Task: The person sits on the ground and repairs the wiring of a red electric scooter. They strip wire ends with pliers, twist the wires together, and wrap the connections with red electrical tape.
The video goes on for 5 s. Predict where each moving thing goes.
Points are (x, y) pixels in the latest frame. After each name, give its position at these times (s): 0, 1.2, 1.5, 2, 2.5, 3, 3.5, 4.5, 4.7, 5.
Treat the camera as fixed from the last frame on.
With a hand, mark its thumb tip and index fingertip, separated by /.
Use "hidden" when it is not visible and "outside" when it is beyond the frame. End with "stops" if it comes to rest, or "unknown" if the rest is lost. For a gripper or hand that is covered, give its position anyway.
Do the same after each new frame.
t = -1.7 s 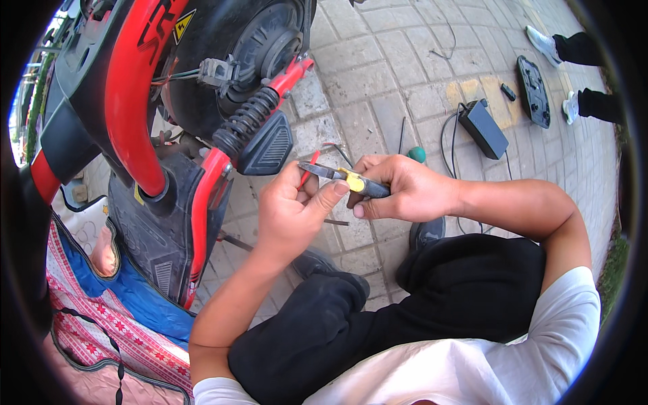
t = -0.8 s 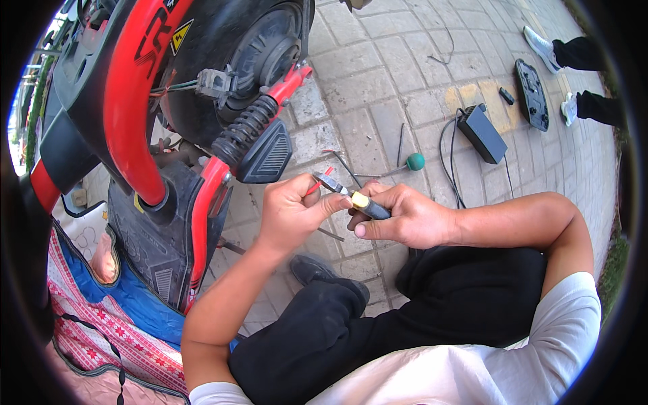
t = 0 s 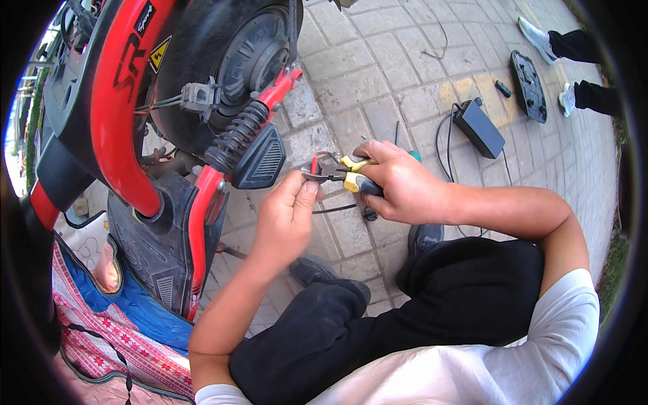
yellow and grey handled pliers: (344, 173) (414, 108) (412, 117) (402, 160) stops
black socket with red and black wires: (314, 167) (289, 195) (292, 201) (301, 188) (305, 125) (190, 104) (227, 111) (193, 145) (194, 145) (199, 135)
left hand: (318, 184)/(316, 185) (285, 177)/(296, 181) (278, 176)/(291, 167) (252, 144)/(277, 127) (153, 110)/(174, 93) (170, 136)/(180, 126) (183, 143)/(182, 128) (165, 134)/(164, 117) (165, 134)/(164, 117) (166, 131)/(162, 110)
right hand: (362, 194)/(362, 180) (416, 129)/(420, 131) (370, 122)/(370, 112) (285, 168)/(280, 167) (251, 82)/(256, 89) (193, 111)/(185, 107) (205, 120)/(184, 123) (214, 136)/(180, 124) (212, 136)/(183, 124) (181, 127)/(183, 114)

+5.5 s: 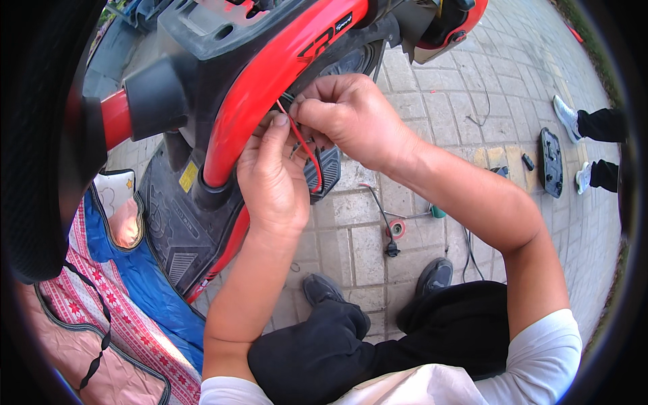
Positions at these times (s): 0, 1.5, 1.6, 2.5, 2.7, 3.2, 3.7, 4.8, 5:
black socket with red and black wires: (307, 152) (288, 135) (288, 133) (287, 129) (288, 129) (290, 125) (289, 130) (288, 131) (287, 147)
left hand: (276, 118)/(278, 107) (282, 128)/(289, 118) (282, 128)/(290, 119) (283, 136)/(291, 121) (286, 136)/(282, 115) (286, 133)/(293, 116) (289, 139)/(285, 121) (283, 134)/(285, 119) (273, 128)/(279, 112)
right hand: (297, 109)/(297, 123) (297, 121)/(297, 107) (298, 120)/(298, 107) (304, 120)/(310, 110) (294, 115)/(302, 119) (318, 120)/(315, 106) (292, 112)/(307, 118) (309, 107)/(314, 107) (310, 122)/(305, 109)

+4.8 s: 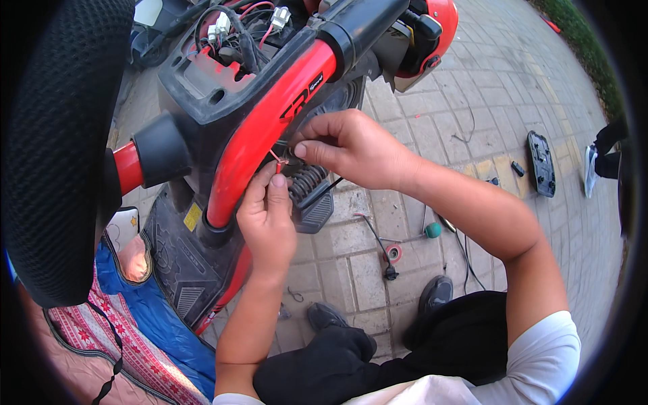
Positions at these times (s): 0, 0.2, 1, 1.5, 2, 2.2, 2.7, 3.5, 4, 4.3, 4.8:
red electrical tape roll: (393, 252) (393, 252) (393, 252) (393, 252) (411, 240) (390, 224) (349, 193) (346, 201) (343, 194) (294, 186) (277, 159)
black socket with red and black wires: (281, 174) (282, 189) (289, 201) (299, 201) (292, 205) (291, 212) (292, 194) (295, 186) (284, 205) (265, 207) (271, 214)
left hand: (278, 178)/(279, 163) (268, 173)/(272, 157) (264, 155)/(274, 148) (254, 148)/(272, 160) (272, 189)/(281, 170) (302, 211)/(297, 195) (329, 212)/(323, 193) (319, 211)/(316, 199) (268, 197)/(272, 185) (245, 190)/(259, 185) (255, 191)/(254, 163)
right hand: (298, 153)/(302, 153) (300, 166)/(294, 155) (309, 150)/(313, 145) (408, 256)/(400, 251) (418, 249)/(413, 245) (396, 234)/(398, 231) (356, 221)/(354, 197) (355, 221)/(349, 204) (359, 211)/(350, 203) (306, 197)/(305, 193) (285, 168)/(285, 166)

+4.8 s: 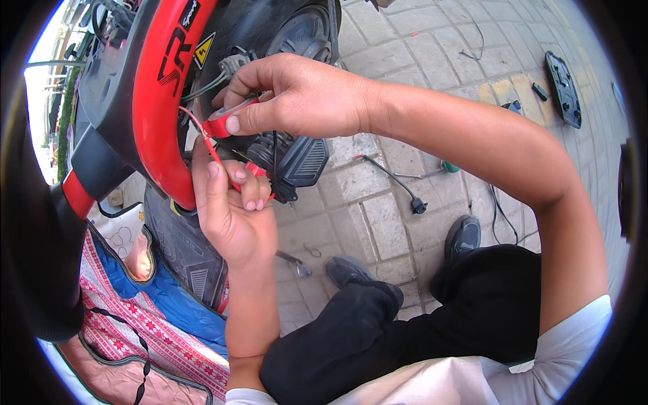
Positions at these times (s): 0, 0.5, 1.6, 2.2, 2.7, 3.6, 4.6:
red electrical tape roll: (231, 118) (229, 124) (207, 161) (235, 124) (202, 160) (231, 123) (219, 130)
black socket with red and black wires: (236, 185) (242, 182) (274, 176) (262, 197) (274, 182) (257, 199) (254, 211)
left hand: (207, 166)/(207, 131) (220, 159)/(213, 126) (214, 159)/(252, 135) (213, 147)/(236, 156) (243, 148)/(247, 134) (228, 162)/(244, 156) (226, 170)/(243, 159)
right hand: (232, 129)/(237, 125) (236, 129)/(240, 127) (217, 142)/(223, 106) (241, 145)/(249, 119) (225, 154)/(218, 132) (237, 135)/(256, 117) (225, 142)/(238, 134)

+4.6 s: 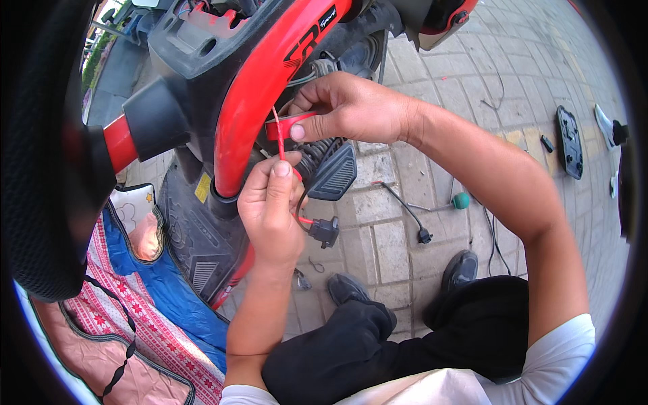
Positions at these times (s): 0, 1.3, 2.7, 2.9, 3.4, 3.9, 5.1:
yellow and grey handled pliers: (470, 176) (470, 176) (470, 176) (470, 176) (470, 176) (470, 176) (391, 195)
red electrical tape roll: (290, 126) (301, 125) (305, 136) (298, 139) hidden hidden hidden
black socket with red and black wires: (299, 208) (306, 199) (325, 187) (331, 188) (319, 175) (310, 168) (279, 117)
dusty grey socket connector: (324, 68) (324, 68) (324, 68) (324, 68) (324, 68) (324, 68) (328, 96)
left hand: (281, 165)/(296, 159) (296, 166)/(300, 155) (265, 114)/(281, 93) (272, 111)/(285, 94) (278, 114)/(299, 110) (262, 127)/(291, 128) (324, 107)/(307, 77)
right hand: (289, 138)/(294, 135) (296, 144)/(303, 120) (301, 150)/(305, 114) (301, 148)/(310, 122) (385, 261)/(389, 240) (462, 223)/(468, 214) (416, 229)/(391, 245)

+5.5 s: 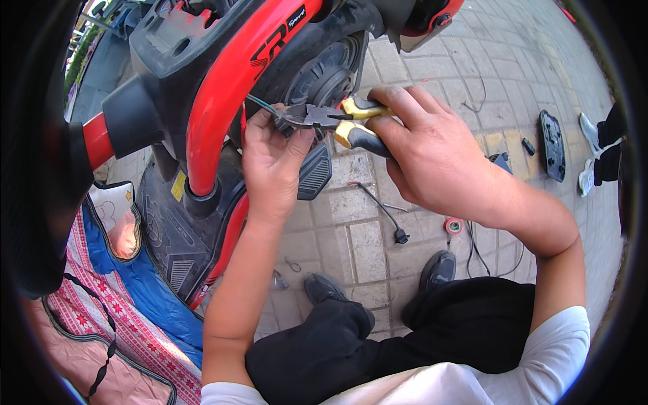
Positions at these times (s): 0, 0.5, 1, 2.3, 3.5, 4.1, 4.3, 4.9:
yellow and grey handled pliers: (342, 119) (328, 119) (324, 121) (334, 125) (360, 134) (352, 102) (343, 97) (329, 105)
dusty grey socket connector: (288, 122) (272, 130) (269, 133) (287, 137) hidden hidden hidden hidden
left hand: (307, 128)/(279, 103) (301, 132)/(269, 107) (300, 134)/(267, 109) (295, 143)/(283, 113) (253, 98)/(262, 106) (248, 93)/(269, 79) stops
right hand: (401, 154)/(381, 128) (380, 147)/(362, 125) (382, 146)/(365, 127) (362, 147)/(367, 128) (375, 170)/(386, 157) (384, 127)/(371, 103) (381, 110)/(366, 87) (341, 145)/(331, 115)

